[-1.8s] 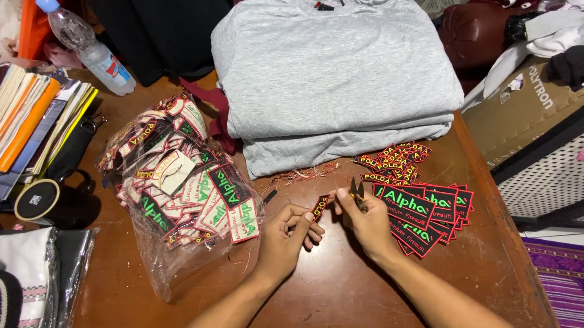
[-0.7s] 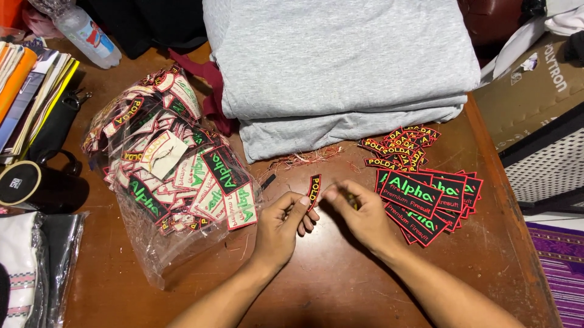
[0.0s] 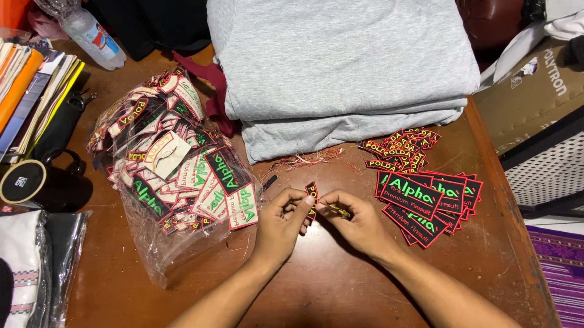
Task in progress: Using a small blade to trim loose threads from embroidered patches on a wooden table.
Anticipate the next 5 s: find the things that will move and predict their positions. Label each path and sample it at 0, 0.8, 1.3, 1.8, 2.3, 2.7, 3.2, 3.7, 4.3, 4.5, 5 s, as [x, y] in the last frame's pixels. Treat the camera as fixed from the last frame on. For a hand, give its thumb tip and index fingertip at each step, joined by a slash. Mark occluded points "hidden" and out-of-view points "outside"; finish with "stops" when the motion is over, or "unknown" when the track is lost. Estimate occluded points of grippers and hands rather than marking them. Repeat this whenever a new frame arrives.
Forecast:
curved black POLDA patch: [312, 201] [320, 198] [318, 200] [322, 194] [324, 194] [321, 194] [312, 200] [316, 197] [301, 191] [300, 189] [299, 186]
yellow-handled thread snips: [337, 210] [347, 199] [343, 201] [349, 197] [351, 195] [346, 199] [349, 195] [339, 203] [334, 187] [330, 187] [336, 190]
left hand: [310, 201]/[311, 200] [308, 203]/[314, 193] [313, 205]/[311, 187] [314, 201]/[319, 202] [311, 199]/[317, 200] [308, 195]/[311, 194] [309, 198]/[309, 193] [316, 203]/[314, 195] [301, 194]/[298, 187] [298, 190]/[298, 187] [294, 188]/[294, 186]
right hand: [320, 211]/[315, 206] [326, 199]/[323, 195] [326, 204]/[323, 198] [327, 193]/[325, 194] [329, 192]/[327, 195] [329, 194]/[325, 193] [332, 193]/[325, 193] [324, 206]/[323, 194] [331, 195]/[330, 175] [325, 195]/[326, 177] [324, 199]/[319, 186]

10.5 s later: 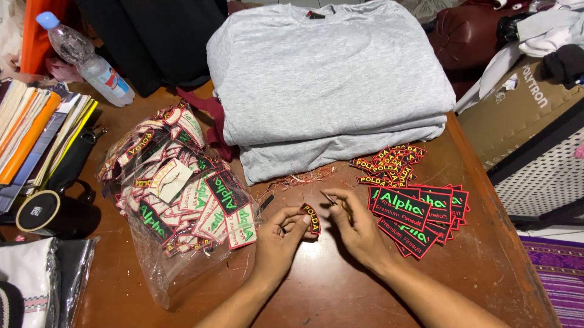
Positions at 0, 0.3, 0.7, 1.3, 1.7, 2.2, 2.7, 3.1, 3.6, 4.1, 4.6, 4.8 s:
curved black POLDA patch: [311, 219] [318, 225] [314, 233] [308, 220] [300, 217] [302, 218] [300, 216] [302, 218] [302, 220] [306, 211] [300, 212] [301, 213]
yellow-handled thread snips: [335, 204] [339, 211] [337, 217] [334, 203] [328, 200] [327, 201] [325, 202] [326, 203] [327, 205] [330, 202] [325, 204] [326, 204]
left hand: [308, 220]/[309, 215] [315, 224]/[309, 212] [314, 223]/[309, 219] [306, 217]/[305, 212] [297, 212]/[298, 205] [297, 213]/[299, 207] [294, 211]/[296, 205] [296, 214]/[298, 207] [297, 215]/[300, 209] [305, 215]/[303, 202] [294, 211]/[297, 206] [296, 212]/[299, 209]
right hand: [332, 209]/[325, 194] [320, 211]/[322, 216] [319, 221]/[317, 218] [323, 214]/[324, 193] [319, 209]/[313, 197] [319, 211]/[311, 201] [322, 213]/[312, 202] [319, 213]/[312, 201] [329, 211]/[312, 206] [329, 208]/[318, 204] [321, 213]/[313, 205] [322, 213]/[314, 205]

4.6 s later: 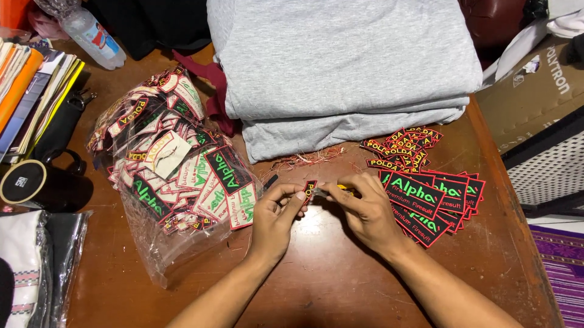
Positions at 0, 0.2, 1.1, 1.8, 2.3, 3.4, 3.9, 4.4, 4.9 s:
yellow-handled thread snips: [337, 189] [337, 189] [336, 189] [336, 189] [344, 186] [336, 189] [337, 190] [347, 182] [339, 185]
right hand: [331, 197]/[323, 189] [332, 197]/[324, 189] [337, 197]/[323, 190] [333, 197]/[323, 190] [333, 191]/[326, 183] [329, 198]/[321, 190] [330, 198]/[323, 191] [336, 188]/[332, 175] [331, 195]/[326, 184]

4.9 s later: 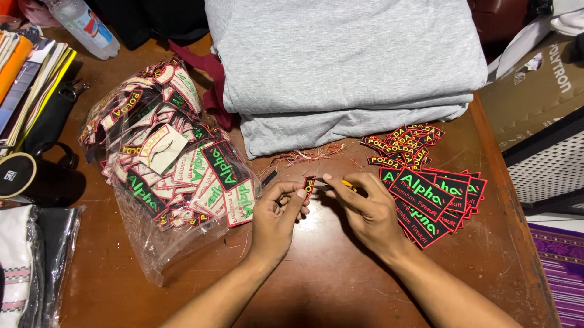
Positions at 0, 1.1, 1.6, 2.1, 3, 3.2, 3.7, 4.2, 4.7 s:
right hand: [331, 194]/[327, 182] [336, 197]/[324, 187] [341, 198]/[321, 189] stops

